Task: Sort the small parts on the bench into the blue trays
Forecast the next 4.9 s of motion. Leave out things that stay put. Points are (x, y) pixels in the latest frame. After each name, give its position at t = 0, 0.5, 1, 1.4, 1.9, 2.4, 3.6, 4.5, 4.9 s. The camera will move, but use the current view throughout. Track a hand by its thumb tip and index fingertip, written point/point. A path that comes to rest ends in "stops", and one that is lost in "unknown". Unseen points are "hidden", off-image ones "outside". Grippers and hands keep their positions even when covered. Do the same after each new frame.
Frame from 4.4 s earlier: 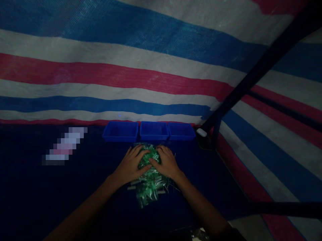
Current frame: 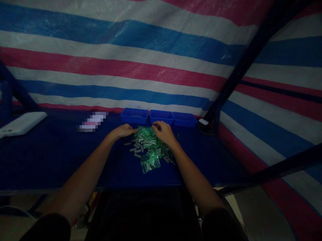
small green plastic bag: (141, 131) (141, 119) hidden hidden hidden hidden hidden hidden hidden
small green plastic bag: hidden hidden (146, 127) (136, 106) (136, 117) (136, 117) hidden hidden hidden
small green plastic bag: hidden hidden hidden (145, 132) (145, 130) (153, 122) hidden hidden hidden
small green plastic bag: hidden hidden hidden hidden hidden hidden (140, 123) (142, 108) (131, 114)
left hand: (140, 132)/(133, 137) (143, 123)/(142, 124) (143, 120)/(145, 129) (133, 108)/(134, 113) (141, 127)/(140, 127) (152, 129)/(152, 129) (140, 124)/(138, 123) (140, 113)/(141, 118) (147, 129)/(145, 131)
right hand: (154, 127)/(152, 126) (153, 119)/(148, 127) (151, 127)/(148, 123) (154, 126)/(153, 118) (149, 128)/(148, 126) (153, 124)/(150, 126) (151, 128)/(151, 126) (155, 124)/(152, 120) (150, 136)/(150, 132)

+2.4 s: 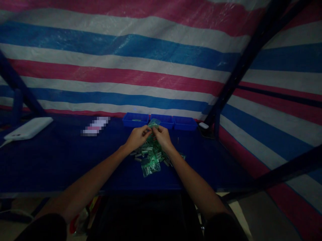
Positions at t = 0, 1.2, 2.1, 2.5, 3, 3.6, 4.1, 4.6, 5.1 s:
small green plastic bag: hidden (141, 126) (142, 111) (132, 117) (132, 117) (132, 117) hidden hidden hidden
small green plastic bag: hidden hidden hidden (148, 135) (150, 128) (151, 127) (134, 116) (134, 119) (134, 119)
left hand: (152, 132)/(152, 131) (141, 126)/(139, 126) (140, 116)/(141, 121) (147, 131)/(146, 134) (148, 129)/(148, 126) (150, 129)/(151, 131) (143, 118)/(144, 126) (140, 131)/(138, 129) (141, 131)/(140, 131)
right hand: (153, 127)/(151, 129) (152, 131)/(151, 128) (155, 126)/(152, 123) (151, 139)/(151, 135) (148, 140)/(149, 137) (155, 128)/(151, 127) (159, 125)/(159, 120) (164, 133)/(165, 134) (164, 137)/(166, 136)

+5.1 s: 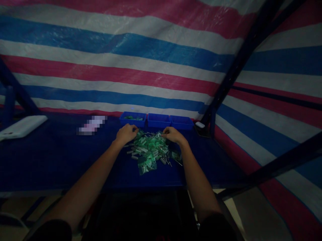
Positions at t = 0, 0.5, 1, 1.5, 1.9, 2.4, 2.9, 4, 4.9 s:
small green plastic bag: (160, 136) (148, 132) (156, 118) (135, 119) (135, 119) (135, 119) hidden hidden hidden
small green plastic bag: hidden hidden hidden (153, 140) (149, 137) (152, 132) (138, 114) hidden hidden
small green plastic bag: hidden hidden hidden hidden hidden hidden hidden (139, 124) (140, 116)
left hand: (139, 130)/(138, 130) (148, 125)/(150, 131) (150, 130)/(153, 123) (150, 143)/(149, 138) (143, 140)/(146, 135) (150, 127)/(152, 135) (135, 116)/(136, 117) (138, 129)/(137, 123) (161, 150)/(159, 143)
right hand: (161, 136)/(163, 135) (153, 132)/(153, 132) (159, 117)/(156, 121) (150, 126)/(150, 124) (151, 137)/(150, 136) (156, 125)/(153, 125) (156, 126)/(156, 126) (163, 138)/(164, 134) (161, 134)/(162, 134)

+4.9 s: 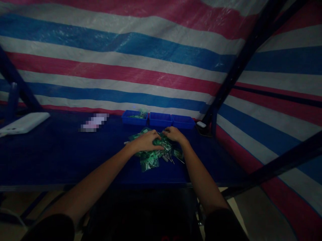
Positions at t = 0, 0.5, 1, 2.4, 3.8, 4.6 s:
small green plastic bag: hidden (161, 140) (161, 138) (153, 125) hidden hidden
left hand: (163, 147)/(161, 140) (157, 141)/(159, 139) (155, 138)/(158, 139) (150, 124)/(151, 123) (148, 129)/(155, 122) (148, 122)/(148, 126)
right hand: (163, 132)/(164, 132) (161, 133)/(161, 132) (166, 142)/(166, 137) (157, 124)/(155, 127) (155, 119)/(150, 126) (155, 128)/(150, 125)

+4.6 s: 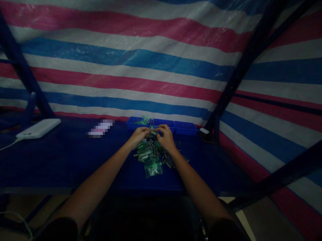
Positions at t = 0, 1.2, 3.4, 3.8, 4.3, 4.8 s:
small green plastic bag: (153, 168) (153, 168) (153, 168) (159, 157) (154, 128) (144, 120)
left hand: (152, 129)/(152, 132) (149, 151)/(155, 143) unknown
right hand: (158, 134)/(154, 131) (154, 134)/(153, 134) (173, 148)/(172, 144) (180, 156)/(176, 144) (159, 131)/(157, 131) (175, 128)/(174, 128)

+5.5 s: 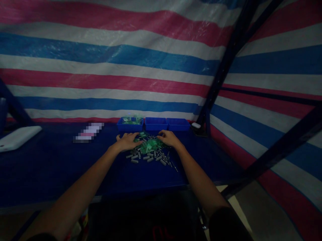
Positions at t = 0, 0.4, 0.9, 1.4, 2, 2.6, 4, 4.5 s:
small green plastic bag: hidden hidden (137, 139) (141, 132) (136, 121) hidden hidden hidden
left hand: (142, 140)/(140, 135) (140, 135)/(140, 136) (135, 140)/(136, 131) (141, 133)/(139, 128) (129, 145)/(133, 144) (140, 134)/(139, 140) (132, 137)/(133, 137) (138, 131)/(138, 137)
right hand: (158, 137)/(158, 135) (158, 135)/(159, 135) (155, 135)/(156, 137) (148, 137)/(149, 132) (150, 138)/(149, 139) (145, 139)/(144, 135) (161, 124)/(161, 123) (144, 134)/(143, 134)

